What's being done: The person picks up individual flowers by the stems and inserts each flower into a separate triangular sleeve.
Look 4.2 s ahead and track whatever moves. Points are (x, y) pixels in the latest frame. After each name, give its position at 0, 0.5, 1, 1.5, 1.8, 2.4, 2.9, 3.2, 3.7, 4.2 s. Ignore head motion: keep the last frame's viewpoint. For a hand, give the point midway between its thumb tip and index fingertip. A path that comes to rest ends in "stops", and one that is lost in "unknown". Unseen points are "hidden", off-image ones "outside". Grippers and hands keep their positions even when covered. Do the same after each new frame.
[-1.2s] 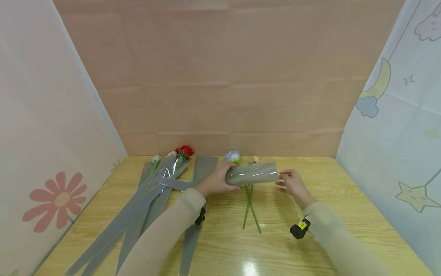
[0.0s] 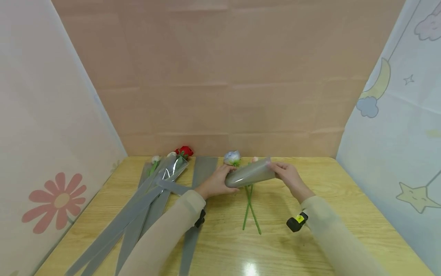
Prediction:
right hand: (273, 164) (271, 172) (276, 176) (274, 175) (270, 171) (273, 164) (283, 172) (278, 174) (269, 173) (271, 176)

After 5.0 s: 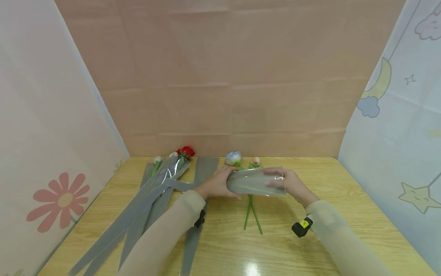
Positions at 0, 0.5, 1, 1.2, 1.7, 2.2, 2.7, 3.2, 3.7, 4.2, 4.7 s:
right hand: (269, 178) (267, 178) (267, 180) (269, 179) (274, 176) (278, 174) (288, 170) (277, 183) (271, 176) (272, 170) (271, 184)

